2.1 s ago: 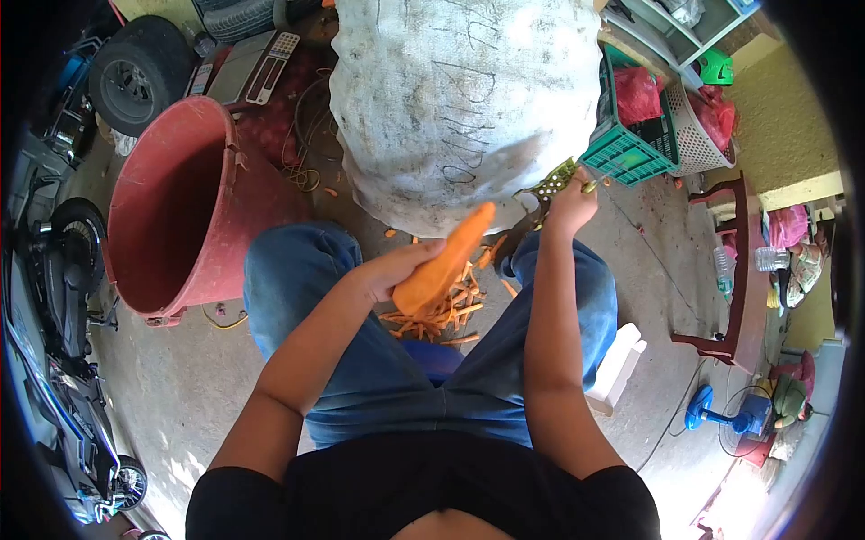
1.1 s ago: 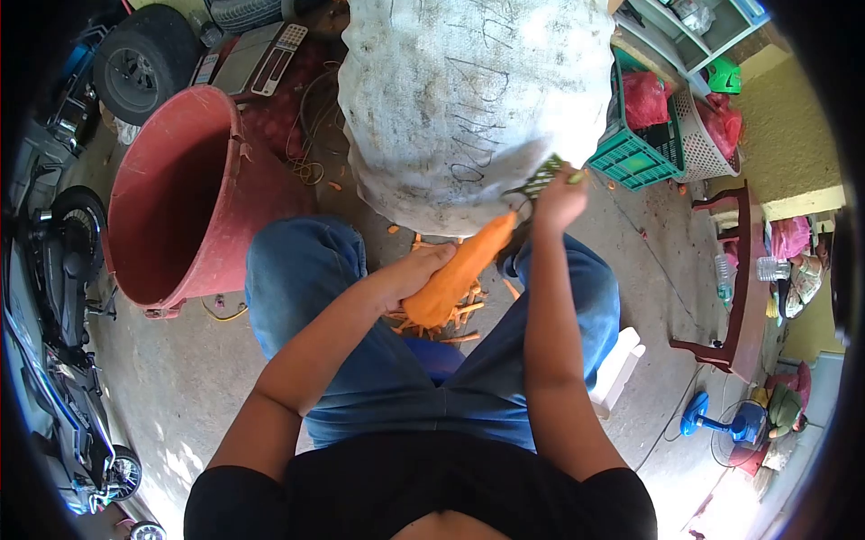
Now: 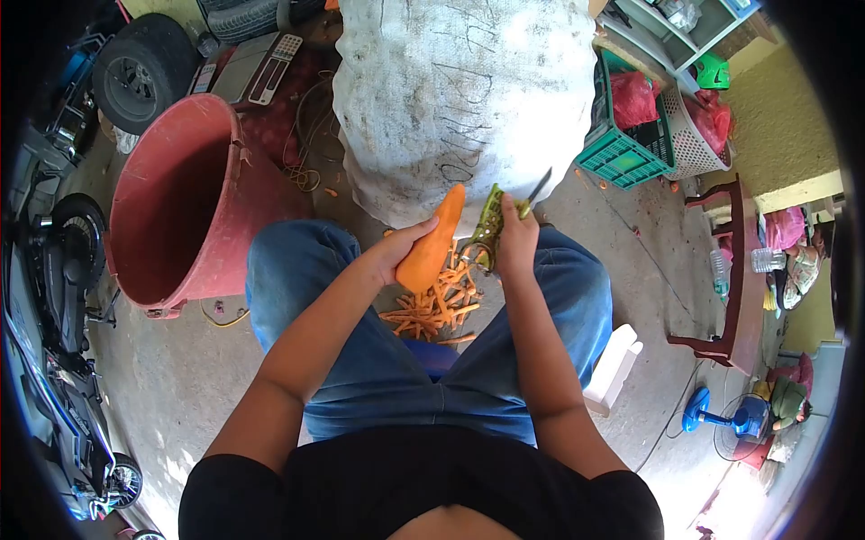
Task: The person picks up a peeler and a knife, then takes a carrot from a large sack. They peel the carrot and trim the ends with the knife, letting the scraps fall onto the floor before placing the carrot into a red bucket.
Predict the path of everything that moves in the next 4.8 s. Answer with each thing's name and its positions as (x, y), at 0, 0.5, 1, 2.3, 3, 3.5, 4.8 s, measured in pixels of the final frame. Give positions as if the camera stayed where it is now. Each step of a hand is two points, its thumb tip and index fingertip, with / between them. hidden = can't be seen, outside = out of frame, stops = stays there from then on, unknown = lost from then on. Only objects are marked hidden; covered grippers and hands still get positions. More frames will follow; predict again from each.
green peeler: (487, 227) (438, 236) (518, 195) (457, 301) (463, 264) (465, 264) (447, 287)
small knife: (535, 193) (480, 202) (555, 189) hidden (494, 192) (463, 220) hidden
thick carrot: (431, 246) (429, 268) (450, 272) (424, 244) (461, 234) (436, 215) (409, 228)
left hand: (437, 223)/(449, 239) (432, 224)/(453, 230) (450, 246)/(465, 266) (451, 269)/(446, 245) (440, 264)/(443, 225) (433, 245)/(431, 212) (411, 257)/(408, 210)
right hand: (511, 195)/(500, 204) (460, 204)/(458, 214) (543, 179)/(540, 191) (431, 259)/(431, 259) (468, 219)/(468, 210) (462, 229)/(470, 226) (441, 259)/(448, 255)

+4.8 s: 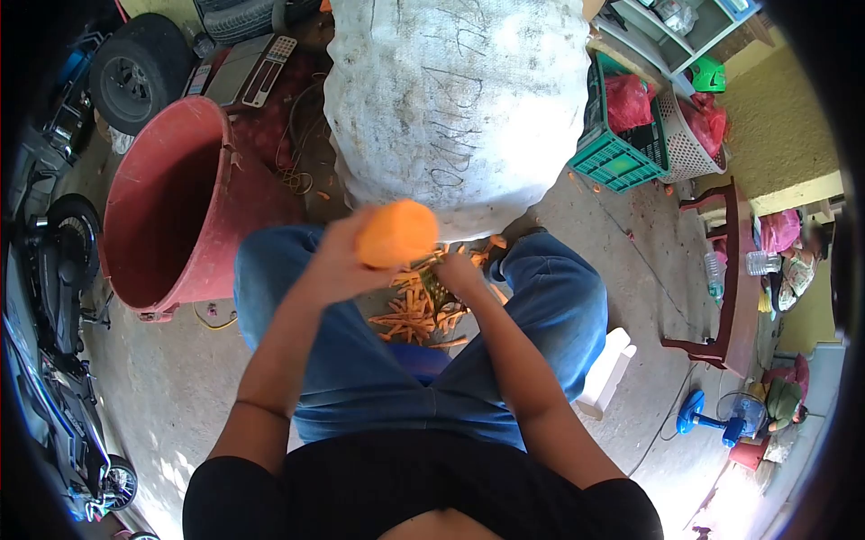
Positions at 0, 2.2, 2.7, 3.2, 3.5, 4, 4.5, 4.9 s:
green peeler: (438, 292) (497, 252) (497, 250) (498, 248) (498, 246) (522, 234) (446, 228) (494, 205)
small knife: hidden (487, 208) (493, 206) (499, 205) (502, 204) (553, 190) (492, 187) (526, 196)
slender carrot: hidden hidden hidden hidden (427, 154) (430, 235) (430, 263) (443, 260)
left hand: (397, 264)/(395, 217) outside unknown
right hand: (431, 264)/(439, 260) (488, 222)/(493, 227) unknown

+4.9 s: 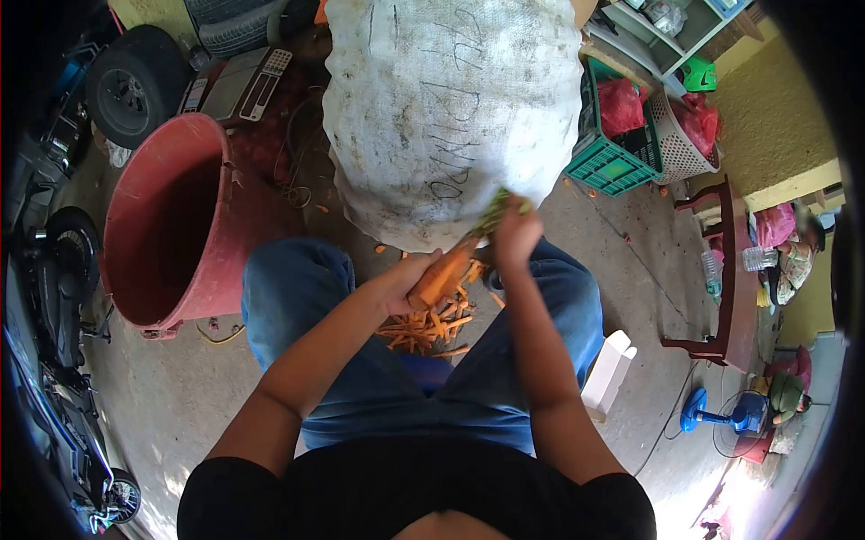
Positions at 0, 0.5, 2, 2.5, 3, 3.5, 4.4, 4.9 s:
green peeler: (493, 216) (441, 239) (541, 201) (462, 222) (436, 236) (534, 198) (437, 238) (502, 209)
small knife: (524, 207) (483, 203) (585, 193) (500, 208) (478, 204) (578, 190) (474, 216) (543, 199)
slender carrot: (445, 271) (432, 277) (438, 262) (433, 274) (425, 274) (437, 262) (426, 271) (433, 256)
left hand: (433, 246)/(454, 266) (432, 240)/(452, 255) (433, 243)/(455, 269) (431, 245)/(450, 262) (426, 234)/(448, 245) (431, 243)/(452, 267) (418, 231)/(443, 240) (431, 238)/(449, 256)
right hand: (514, 199)/(511, 208) (466, 202)/(464, 212) (564, 189)/(553, 195) (490, 198)/(489, 207) (460, 204)/(459, 209) (554, 187)/(544, 191) (464, 205)/(463, 211) (531, 187)/(519, 195)

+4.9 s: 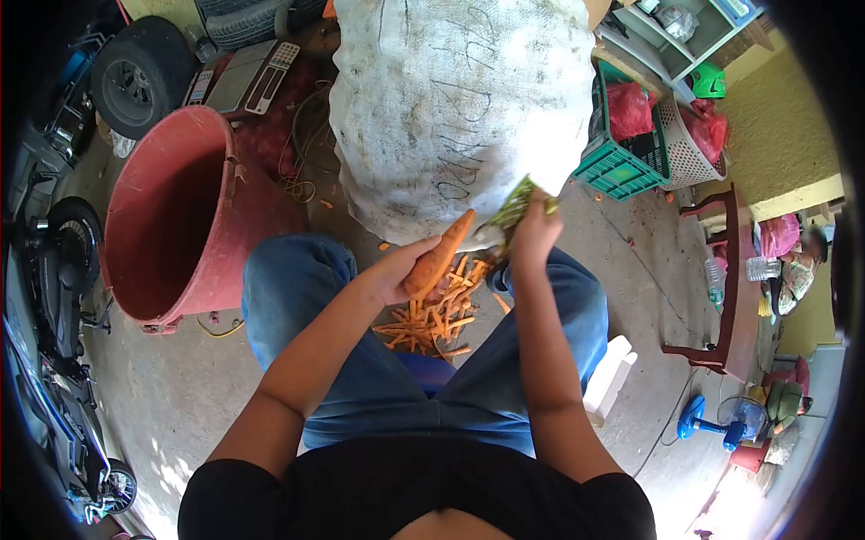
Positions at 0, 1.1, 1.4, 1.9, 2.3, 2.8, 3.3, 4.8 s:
green peeler: (510, 212) (449, 236) (443, 238) (550, 199) (444, 237) (555, 200) (439, 236) (470, 298)
small knife: (551, 204) (499, 206) (488, 207) (593, 197) (489, 206) (592, 202) (480, 209) hidden
slender carrot: (438, 258) (428, 263) (430, 270) (446, 276) (429, 275) (450, 284) (426, 273) (450, 276)
left hand: (437, 240)/(455, 259) (436, 231)/(455, 248) (430, 233)/(452, 239) (444, 253)/(454, 281) (431, 235)/(451, 242) (445, 256)/(457, 286) (422, 229)/(446, 243) (451, 303)/(451, 285)
right hand: (540, 191)/(528, 199) (479, 201)/(477, 206) (468, 204)/(467, 210) (572, 184)/(560, 189) (467, 205)/(465, 211) (575, 186)/(567, 189) (465, 204)/(464, 208) (464, 258)/(468, 265)

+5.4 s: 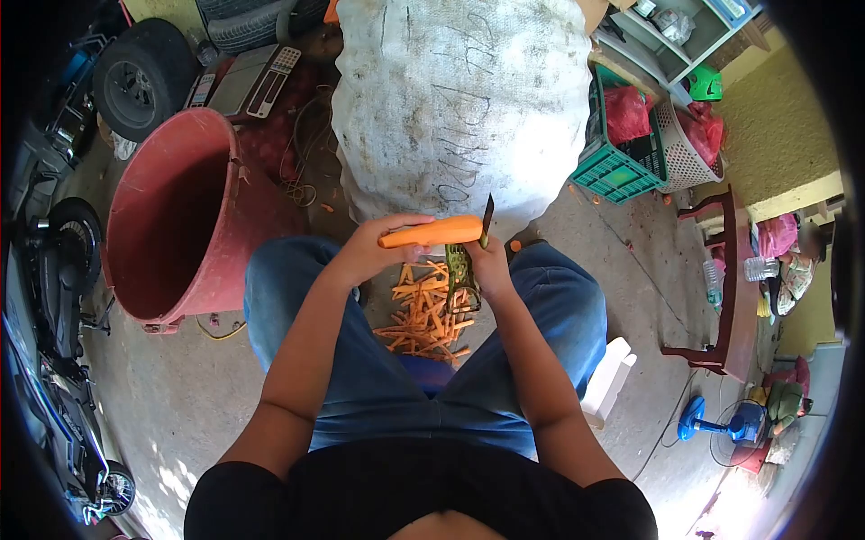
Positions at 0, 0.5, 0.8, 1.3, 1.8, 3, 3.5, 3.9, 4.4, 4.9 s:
green peeler: (459, 271) (447, 282) (447, 283) (461, 266) (450, 300) hidden hidden hidden (483, 271) (486, 245)
small knife: (487, 220) (447, 246) (447, 248) (463, 234) (442, 267) hidden hidden hidden (490, 238) (525, 208)
slender carrot: (432, 232) (428, 236) (433, 243) (456, 304) (219, 195) hidden hidden hidden hidden hidden
forked carrot: hidden hidden hidden hidden hidden hidden hidden hidden (381, 232) (423, 259)
left hand: (423, 250)/(432, 223) (429, 261)/(427, 234) (433, 266)/(433, 244) (450, 326)/(464, 309) (238, 203)/(220, 176) unknown
right hand: (465, 235)/(455, 234) (451, 257)/(458, 250) (451, 259)/(459, 253) (460, 247)/(466, 249) (442, 276)/(452, 274) unknown

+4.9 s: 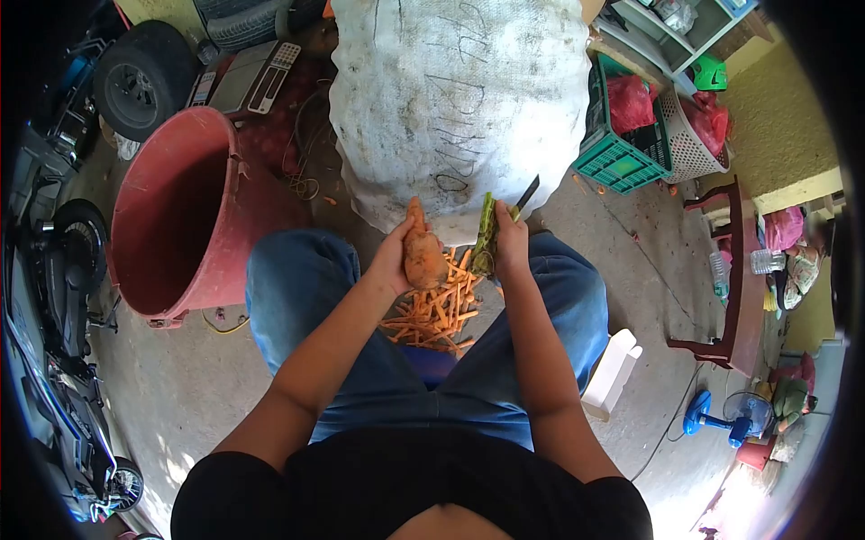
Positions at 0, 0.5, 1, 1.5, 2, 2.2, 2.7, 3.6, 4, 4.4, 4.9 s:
green peeler: (485, 235) (487, 232) (465, 268) (456, 277) (454, 280) (457, 280) (458, 280) (459, 262) (455, 270) (461, 280) (453, 289)
small knife: (524, 197) (527, 195) (467, 235) (441, 243) (443, 252) (449, 251) (452, 247) (463, 230) (457, 234) (458, 234) (446, 246)
forked carrot: (422, 250) (429, 240) (412, 239) (421, 229) (427, 229) (430, 222) (433, 224) (442, 212) (440, 214) (426, 210) (438, 237)
left hand: (412, 224)/(431, 227) (417, 208)/(433, 208) (403, 207)/(423, 216) (411, 199)/(431, 205) (418, 199)/(439, 202) (416, 199)/(433, 194) (421, 202)/(433, 197) (434, 228)/(434, 206) (435, 249)/(430, 204) (417, 243)/(414, 197) (415, 272)/(434, 219)
right hand: (499, 201)/(487, 209) (507, 198)/(495, 205) (456, 236)/(462, 239) (449, 254)/(457, 249) (454, 263)/(455, 247) (456, 257)/(458, 244) (452, 253)/(456, 241) (458, 236)/(463, 229) (451, 239)/(455, 234) (448, 248)/(448, 254) (435, 259)/(433, 258)

